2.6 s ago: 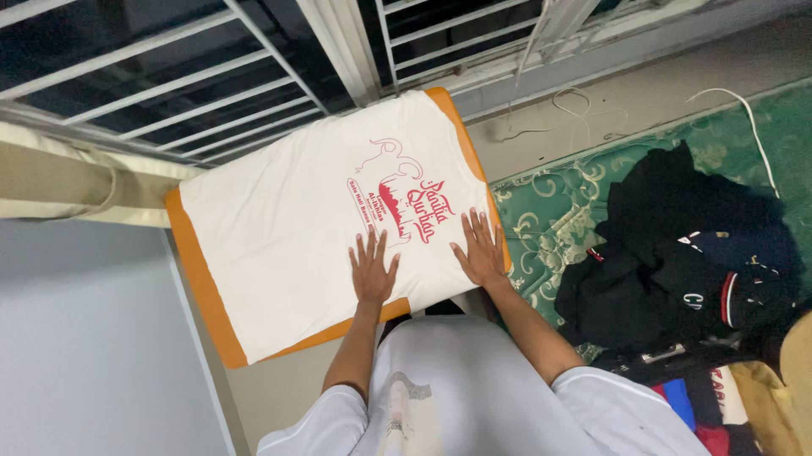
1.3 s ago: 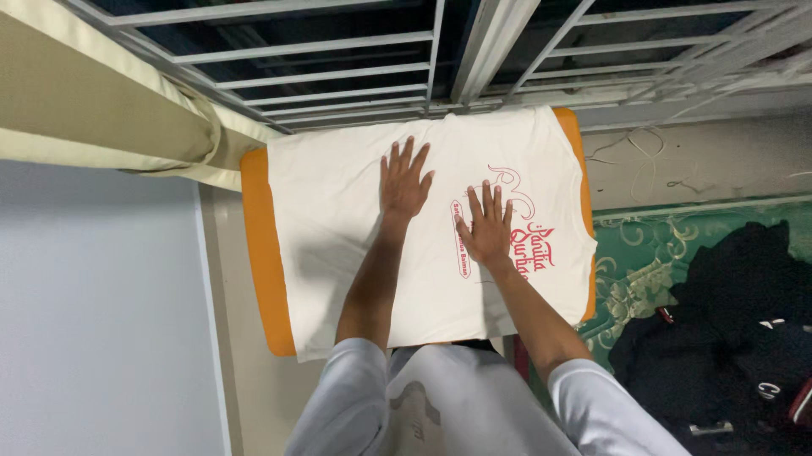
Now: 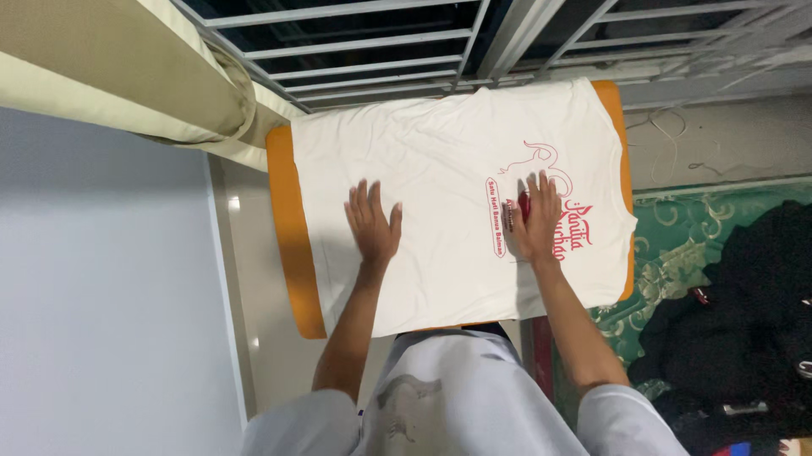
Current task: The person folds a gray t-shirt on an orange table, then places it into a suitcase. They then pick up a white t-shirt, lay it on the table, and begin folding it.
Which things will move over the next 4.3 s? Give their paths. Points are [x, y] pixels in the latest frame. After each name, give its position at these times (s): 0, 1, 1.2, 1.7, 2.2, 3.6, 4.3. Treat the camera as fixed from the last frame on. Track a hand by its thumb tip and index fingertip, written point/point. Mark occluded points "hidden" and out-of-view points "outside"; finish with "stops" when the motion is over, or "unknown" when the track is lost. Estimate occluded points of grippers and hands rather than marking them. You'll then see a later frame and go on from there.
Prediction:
white t-shirt with red print: [454, 209] [471, 236] [470, 238] [478, 257] [473, 255] [484, 258] [490, 257]
left hand: [399, 207]/[376, 185] [353, 331]/[323, 335] [348, 335]/[333, 338] [337, 343]/[342, 345] [345, 334]/[341, 336] [323, 358]/[302, 349] [314, 340]/[313, 330]
right hand: [515, 205]/[531, 178] [601, 309]/[613, 303] [590, 318]/[585, 314] [599, 344]/[593, 337] [604, 345]/[599, 337] [629, 346]/[634, 339] [676, 334]/[651, 325]

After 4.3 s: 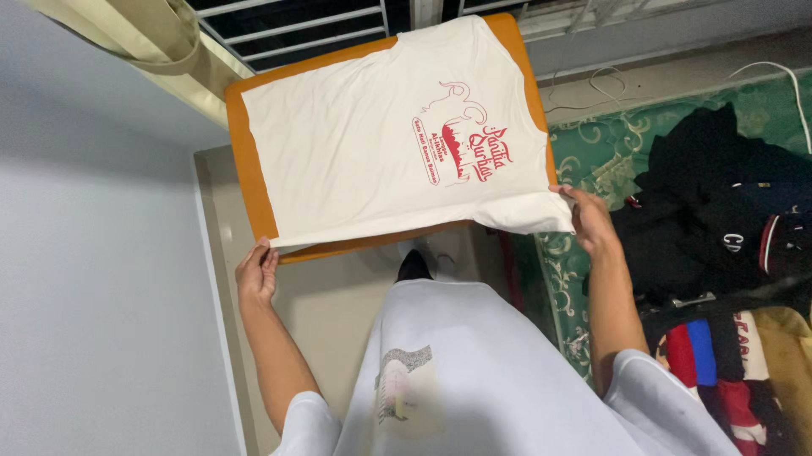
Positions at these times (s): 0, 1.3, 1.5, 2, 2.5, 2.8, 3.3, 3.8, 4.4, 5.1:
white t-shirt with red print: [396, 139] [389, 117] [388, 112] [394, 116] [390, 112] [388, 110] [382, 108] [390, 117] [395, 120] [395, 109]
left hand: [265, 245]/[266, 240] [270, 161]/[240, 166] [290, 186]/[259, 187] [276, 191]/[272, 200] [280, 162]/[274, 160] [276, 156]/[273, 157] [282, 147]/[268, 135] [371, 173]/[359, 154] [460, 97]/[447, 91] [465, 58]/[457, 59]
right hand: [568, 188]/[552, 190] [534, 79]/[542, 76] [509, 141]/[530, 121] [526, 136]/[538, 135] [428, 166]/[440, 148] [360, 185]/[361, 173] [350, 199]/[348, 183] [513, 161]/[525, 147] [533, 159]/[539, 146] [543, 146]/[543, 143]

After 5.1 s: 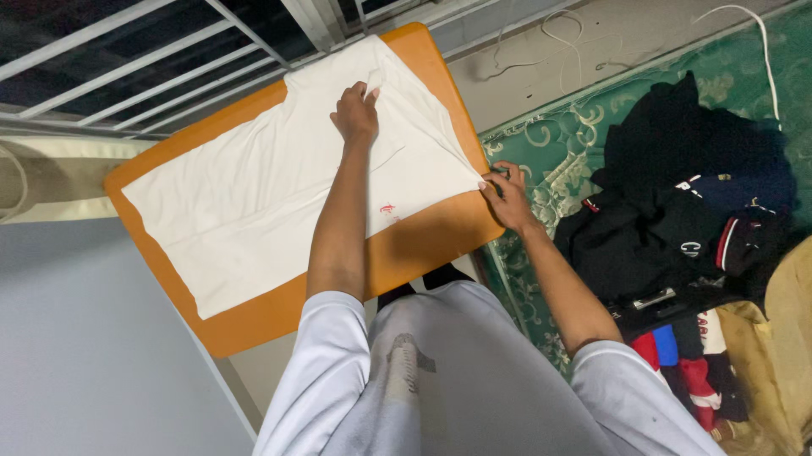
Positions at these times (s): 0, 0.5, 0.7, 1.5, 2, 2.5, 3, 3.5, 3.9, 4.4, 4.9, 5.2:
white t-shirt with red print: [304, 175] [309, 181] [311, 182] [303, 191] [302, 186] [302, 184] [300, 181] [294, 185] [303, 206] stops
left hand: [375, 94]/[367, 93] [405, 190]/[390, 171] [377, 222]/[364, 200] [354, 181]/[326, 161] [331, 121]/[330, 116] [324, 214]/[309, 204] [283, 242]/[252, 228] [246, 246]/[215, 240] [250, 277]/[219, 269] [320, 170]/[314, 175] [346, 147]/[334, 150] [340, 146]/[329, 151]
right hand: [481, 187]/[481, 181] [481, 190]/[484, 179] [481, 184]/[487, 178] [396, 213]/[398, 182] [393, 211]/[397, 181] [389, 183]/[389, 157] [384, 196]/[385, 160] [375, 211]/[385, 174] [382, 235]/[395, 200] [395, 133]/[398, 121] [379, 105]/[386, 105] [392, 100]/[396, 98]

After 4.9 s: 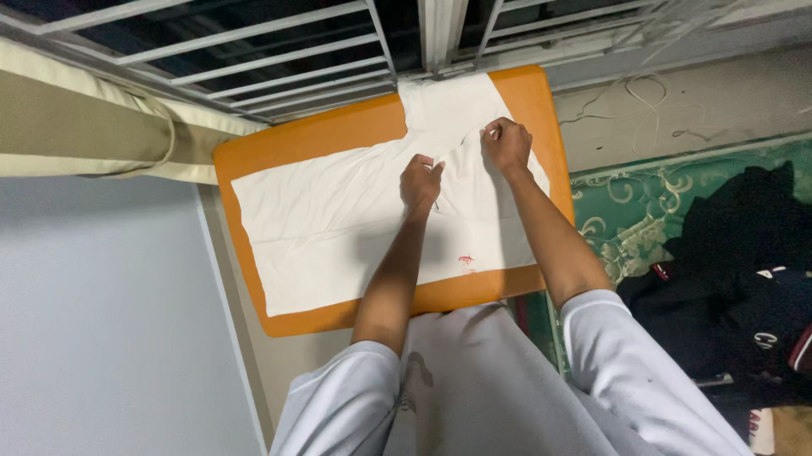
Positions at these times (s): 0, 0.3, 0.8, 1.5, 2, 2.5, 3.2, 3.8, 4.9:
white t-shirt with red print: [393, 213] [391, 212] [397, 221] [397, 221] [398, 215] [399, 216] [402, 225] stops
left hand: [442, 166]/[428, 166] [438, 165]/[425, 167] [463, 226]/[456, 225] [457, 223]/[445, 225] [443, 211]/[441, 218] [460, 237]/[438, 228] [451, 247]/[426, 221] [409, 283]/[377, 264] [332, 220]/[316, 197]
right hand: [483, 134]/[489, 135] [497, 131]/[501, 131] [531, 185]/[531, 202] [516, 229]/[532, 233] [521, 185]/[528, 192] [521, 225]/[531, 224] [496, 245]/[509, 209] [499, 272]/[513, 233] [428, 192]/[430, 159]

